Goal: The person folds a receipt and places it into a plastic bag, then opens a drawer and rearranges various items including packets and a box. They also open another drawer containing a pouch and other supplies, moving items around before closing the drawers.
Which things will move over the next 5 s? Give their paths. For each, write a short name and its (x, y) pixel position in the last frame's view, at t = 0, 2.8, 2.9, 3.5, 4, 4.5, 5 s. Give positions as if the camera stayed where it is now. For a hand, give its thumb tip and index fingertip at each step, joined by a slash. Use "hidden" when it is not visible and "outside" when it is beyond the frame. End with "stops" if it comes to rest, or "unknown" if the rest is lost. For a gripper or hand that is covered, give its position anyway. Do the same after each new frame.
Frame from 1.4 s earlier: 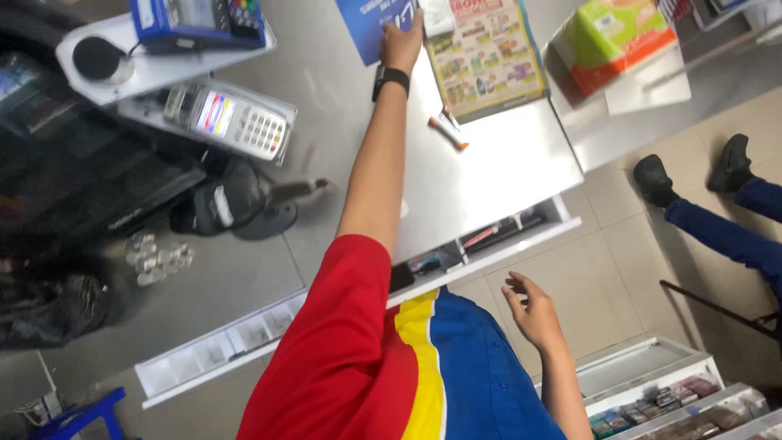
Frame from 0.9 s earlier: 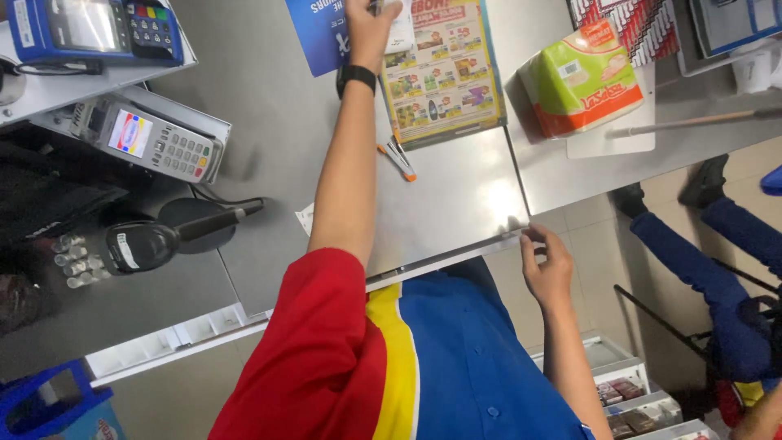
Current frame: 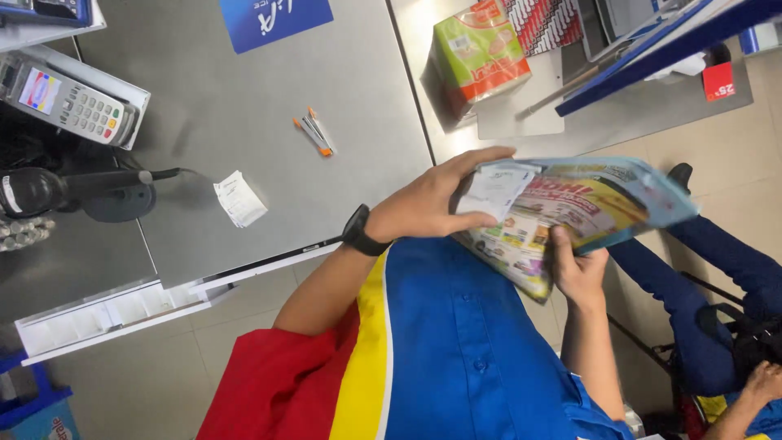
laminated promotional flyer: (565, 210) (640, 13) (640, 13) (640, 13) hidden hidden hidden
long white receipt: (497, 191) (655, 61) (655, 61) (655, 93) (463, 221) (299, 340) (222, 415)
left hand: (496, 208)/(511, 163) (365, 256)/(365, 250) (363, 254)/(364, 248) (387, 253)/(388, 241) (451, 220)/(444, 189) (279, 355)/(273, 335) outside/(198, 432)

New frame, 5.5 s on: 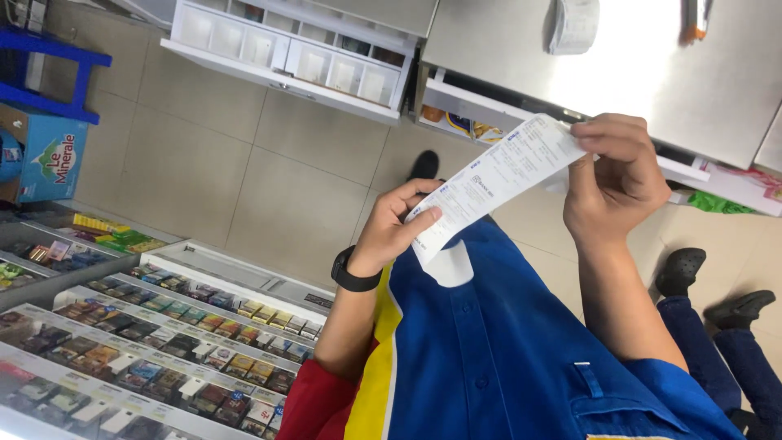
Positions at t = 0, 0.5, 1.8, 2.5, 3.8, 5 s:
long white receipt: (495, 183) (470, 25) outside outside (453, 14) outside
left hand: (439, 212)/(445, 189) (401, 93)/(401, 80) outside outside outside (453, 17)/outside
right hand: (579, 133)/(582, 147) outside (373, 14)/(369, 39) (460, 8)/(455, 20) (440, 42)/(446, 33) (475, 16)/(496, 1)

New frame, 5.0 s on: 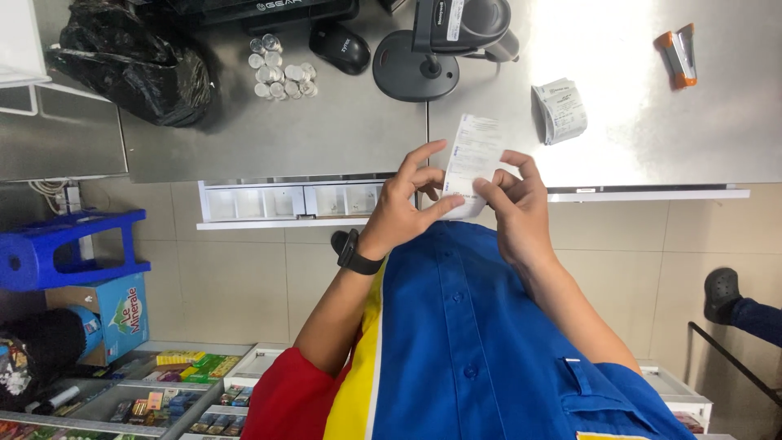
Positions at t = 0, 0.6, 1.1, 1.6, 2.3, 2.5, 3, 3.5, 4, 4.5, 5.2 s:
long white receipt: (470, 165) (454, 172) (454, 192) (463, 161) (477, 159) (478, 168) (465, 203) (446, 186) (494, 180) (512, 187) (471, 172)
left hand: (459, 198)/(443, 144) (444, 190)/(445, 169) (439, 183)/(439, 177) (458, 177)/(440, 147) (469, 200)/(456, 170) (468, 204)/(475, 196) (453, 199)/(458, 196) (435, 191)/(427, 179) (476, 202)/(470, 170) (495, 214)/(502, 204) (473, 154)/(464, 133)
right hand: (476, 183)/(490, 160) (445, 204)/(462, 170) (460, 189)/(461, 164) (477, 163)/(467, 163) (487, 160)/(509, 132) (485, 169)/(501, 140) (470, 199)/(467, 166) (445, 170)/(445, 168) (509, 146)/(481, 136) (521, 155)/(494, 142) (484, 178)/(470, 176)

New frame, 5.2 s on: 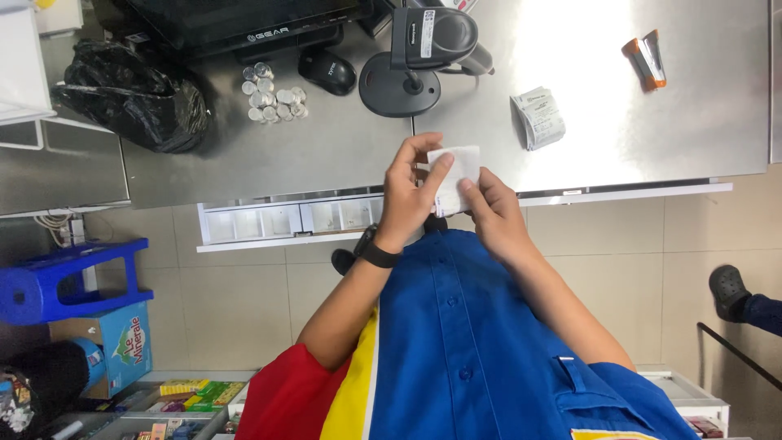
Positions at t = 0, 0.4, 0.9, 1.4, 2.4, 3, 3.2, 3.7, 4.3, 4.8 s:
long white receipt: (453, 178) (454, 178) (419, 173) (408, 177) (428, 166) (423, 170) (410, 174) (406, 189) (433, 202) (450, 206)
curled stack of receipts: (538, 119) (538, 119) (538, 119) (534, 118) (473, 161) (441, 169) (424, 176) (398, 192) (428, 203) (449, 207)
left hand: (452, 160)/(444, 141) (447, 171)/(452, 172) (412, 167)/(419, 162) (399, 171)/(407, 166) (421, 160)/(426, 155) (422, 170)/(437, 175) (413, 172)/(432, 178) (392, 181)/(375, 158) (425, 189)/(423, 166) (439, 185)/(443, 175)
right hand: (468, 184)/(454, 183) (461, 185)/(451, 184) (556, 116)/(579, 102) (538, 122)/(560, 110) (477, 157)/(481, 140) (442, 172)/(454, 140) (435, 176)/(443, 142) (417, 179)/(414, 177) (434, 186)/(420, 183) (438, 199)/(428, 195)

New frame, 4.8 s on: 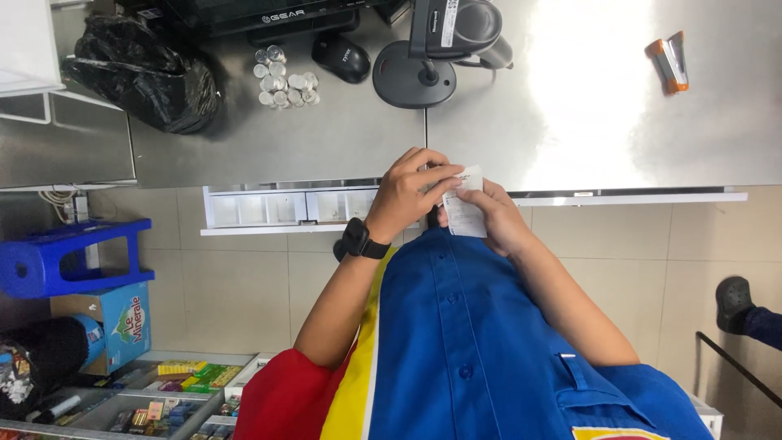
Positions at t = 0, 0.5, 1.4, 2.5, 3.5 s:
long white receipt: (464, 202) (459, 214) (318, 334) outside (31, 418)
curled stack of receipts: (464, 202) (459, 215) (316, 335) outside (29, 419)
left hand: (455, 180)/(460, 170) (450, 187)/(456, 181) (307, 316)/(310, 310) outside (19, 401)/(24, 402)
right hand: (452, 193)/(441, 189) (447, 195)/(436, 205) (292, 340)/(311, 354) outside (22, 408)/(22, 422)

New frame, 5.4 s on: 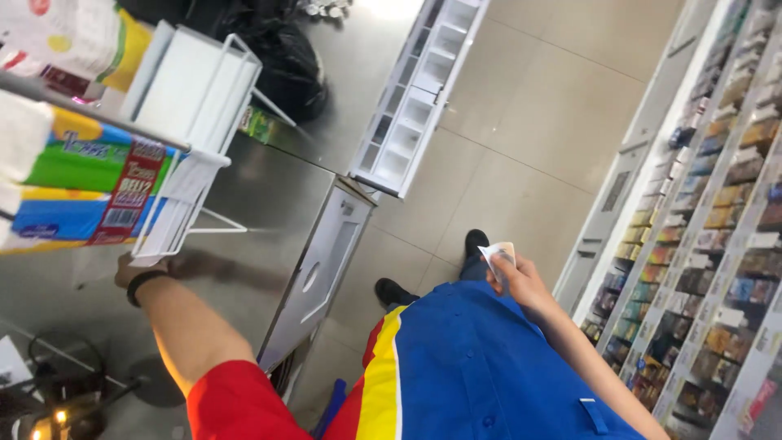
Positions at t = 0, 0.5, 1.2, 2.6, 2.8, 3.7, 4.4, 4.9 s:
long white receipt: (499, 258) (450, 252) hidden (308, 282) (301, 277) (313, 238) (325, 242) (349, 249)
curled stack of receipts: (499, 258) (450, 252) hidden (308, 282) (301, 277) (313, 238) (325, 242) (349, 249)
clear plastic bag: hidden (229, 298) (352, 294) (275, 280) (267, 283) (265, 269) (279, 272) (317, 299)
left hand: (129, 252)/(138, 241) (267, 318)/(264, 323) (353, 319)/(352, 319) (265, 319)/(270, 303) (255, 309)/(264, 308) (237, 300)/(235, 305) (251, 306)/(220, 296) (312, 302)/(291, 279)
right hand: (492, 255)/(482, 262) (440, 268)/(437, 239) (392, 299)/(377, 303) (323, 311)/(291, 283) (321, 315)/(276, 279) (296, 246)/(309, 252) (295, 260)/(311, 248) (326, 281)/(333, 261)

